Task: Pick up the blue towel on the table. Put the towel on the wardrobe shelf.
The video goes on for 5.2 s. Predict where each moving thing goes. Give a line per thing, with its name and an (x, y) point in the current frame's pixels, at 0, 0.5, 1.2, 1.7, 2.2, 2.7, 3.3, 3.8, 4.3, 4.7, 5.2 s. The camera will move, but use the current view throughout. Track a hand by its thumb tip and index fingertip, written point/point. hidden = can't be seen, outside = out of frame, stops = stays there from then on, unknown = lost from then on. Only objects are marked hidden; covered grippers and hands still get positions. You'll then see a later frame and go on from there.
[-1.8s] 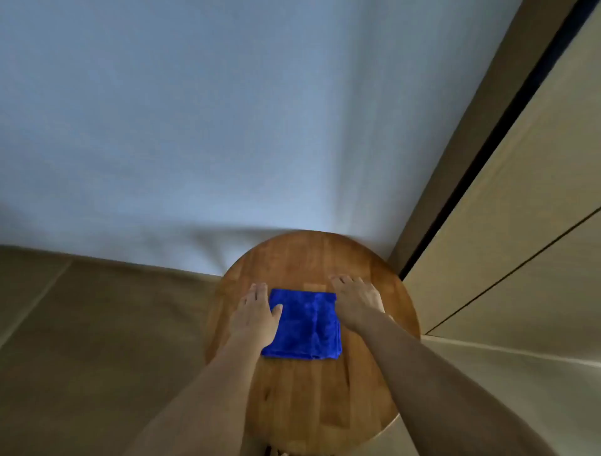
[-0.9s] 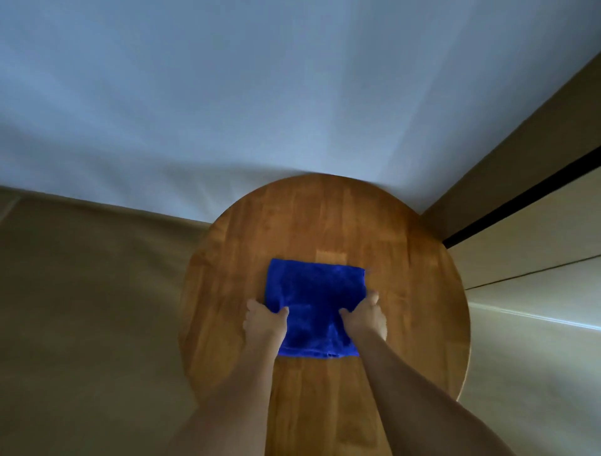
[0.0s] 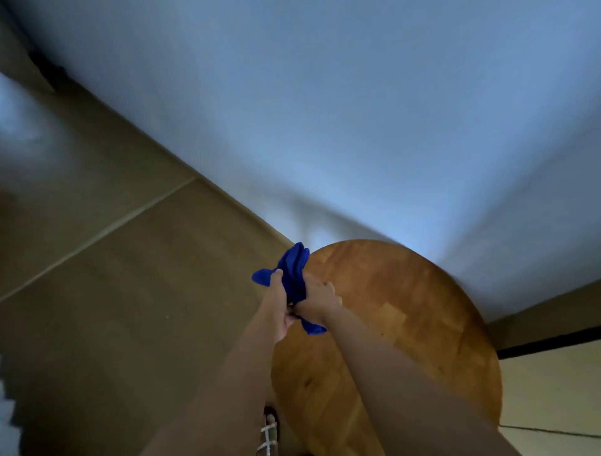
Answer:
blue towel: (294, 285) (157, 289) outside outside outside outside outside outside outside outside outside
left hand: (283, 274)/(306, 282) (157, 316)/(133, 253) outside outside outside outside outside outside outside outside outside
right hand: (291, 306)/(294, 284) (176, 291)/(165, 287) outside outside outside outside outside outside outside outside outside

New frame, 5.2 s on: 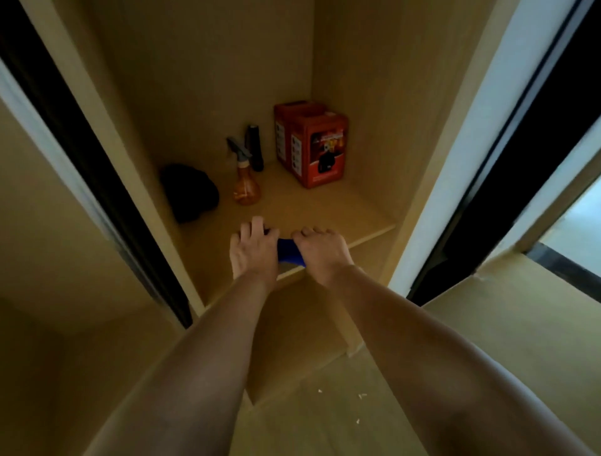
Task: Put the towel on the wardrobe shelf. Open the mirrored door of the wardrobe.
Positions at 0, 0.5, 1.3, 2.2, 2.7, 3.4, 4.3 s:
blue towel: (289, 251) (256, 236) (263, 242) stops
mirrored wardrobe door: (80, 193) (80, 193) (80, 193) (87, 189) (95, 216) (107, 326) (97, 346)
left hand: (275, 261)/(273, 236) (239, 255)/(241, 230) (207, 292)/(203, 290) (148, 298)/(140, 282) (151, 320)/(145, 305) outside outside
right hand: (304, 254)/(295, 238) (274, 242)/(266, 223) (219, 279)/(224, 296) (149, 284)/(151, 249) (147, 305)/(152, 284) (167, 429)/(165, 400) outside/(219, 442)

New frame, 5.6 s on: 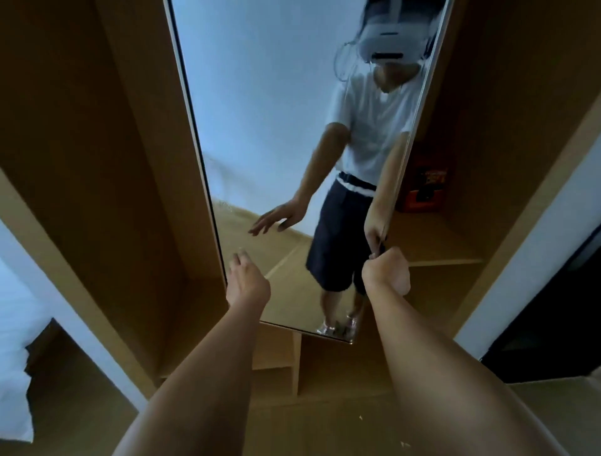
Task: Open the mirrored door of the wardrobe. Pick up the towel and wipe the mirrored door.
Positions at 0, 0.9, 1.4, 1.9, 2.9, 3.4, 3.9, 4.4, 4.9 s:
blue towel: (359, 238) (359, 238) (359, 238) (359, 238) (372, 246) (394, 267) (344, 312) (311, 296) (307, 232)
mirrored wardrobe door: (305, 160) (292, 154) (286, 156) stops
left hand: (251, 281)/(235, 249) (228, 271)/(203, 243) (230, 264)/(206, 238) (329, 277)/(326, 275) (372, 279)/(372, 275) (381, 280)/(375, 284) (344, 297)/(323, 303) (305, 281)/(301, 258) (265, 211)/(292, 203)
right hand: (376, 257)/(385, 258) (356, 247)/(384, 226) (362, 239)/(370, 231) (382, 248)/(384, 237) (369, 257)/(378, 249) (401, 273)/(406, 273) (342, 319)/(353, 317) (302, 249)/(303, 264) (291, 199)/(298, 204)

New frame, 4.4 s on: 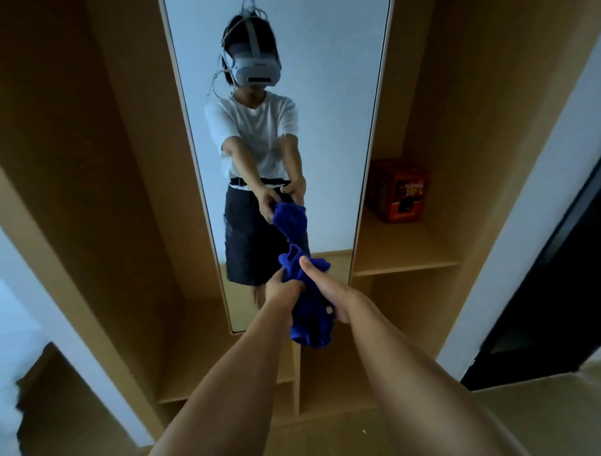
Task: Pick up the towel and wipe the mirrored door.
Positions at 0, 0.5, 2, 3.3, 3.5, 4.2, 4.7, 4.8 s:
blue towel: (309, 299) (302, 241) outside outside outside outside outside outside
mirrored wardrobe door: (280, 165) (280, 165) (299, 80) (308, 55) (306, 49) (306, 49) (299, 51) (299, 48)
left hand: (302, 286)/(298, 266) (265, 223)/(288, 216) outside/(178, 16) outside/(184, 33) outside/(184, 31) outside/(187, 35) outside/(183, 33) outside/(184, 32)
right hand: (299, 255)/(300, 271) (287, 212)/(293, 217) outside outside outside outside outside outside

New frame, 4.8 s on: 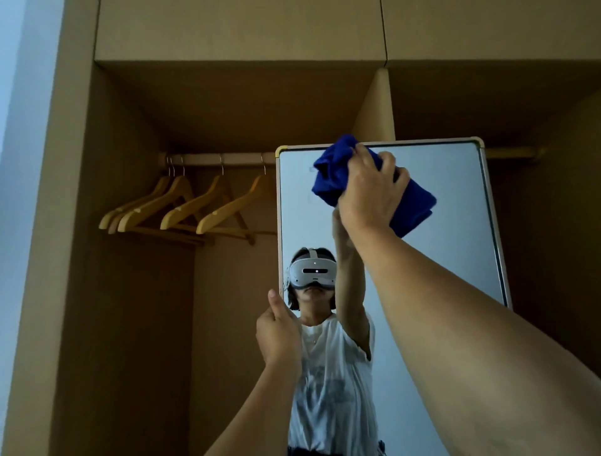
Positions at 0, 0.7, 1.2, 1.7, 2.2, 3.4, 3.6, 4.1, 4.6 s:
blue towel: (373, 186) (375, 191) (427, 188) (467, 194) (477, 216) (395, 258) (382, 275) (346, 274) (338, 309)
mirrored wardrobe door: (390, 306) (387, 304) (382, 297) (385, 300) (383, 299) (391, 326) (394, 336) (398, 346) (398, 348)
left hand: (269, 289)/(293, 319) (268, 290)/(290, 317) (267, 291)/(288, 315) (267, 291)/(288, 316) (267, 292)/(289, 318) (267, 308)/(288, 330) (267, 323)/(288, 340) (266, 334)/(291, 350) (271, 341)/(291, 358)
right hand: (350, 178)/(351, 156) (339, 190)/(353, 157) (393, 179)/(414, 151) (440, 172)/(461, 156) (452, 187)/(479, 175) (355, 264)/(367, 225) (344, 284)/(353, 243) (315, 289)/(311, 246) (307, 329)/(297, 287)

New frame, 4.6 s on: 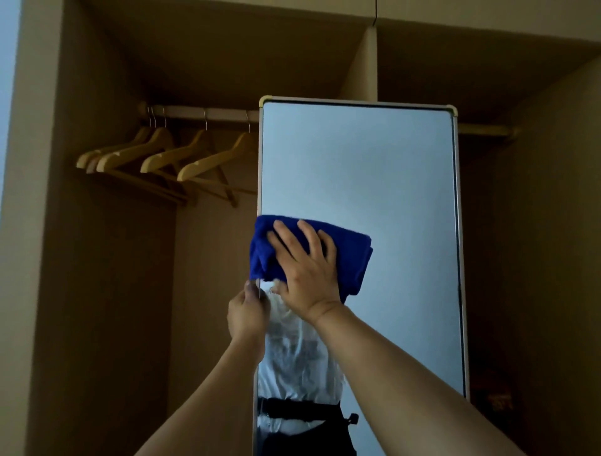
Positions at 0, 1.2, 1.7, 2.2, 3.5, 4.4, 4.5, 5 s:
blue towel: (311, 256) (371, 244) (401, 236) (428, 291) (368, 291) (313, 330) (314, 355) (315, 394)
mirrored wardrobe door: (362, 291) (356, 296) (357, 295) (355, 303) (357, 321) (356, 333) (356, 341) (357, 336)
left hand: (247, 284)/(265, 298) (245, 286)/(264, 306) (243, 284)/(266, 308) (244, 284)/(264, 310) (244, 323)/(265, 345) (246, 352)/(261, 366) (245, 355)/(265, 363) (244, 348)/(264, 369)
right hand: (281, 273)/(274, 234) (343, 253)/(351, 215) (370, 235)/(391, 202) (406, 277)/(438, 255) (331, 296)/(352, 259) (288, 339)/(277, 306) (293, 365)/(276, 332) (304, 408)/(276, 375)

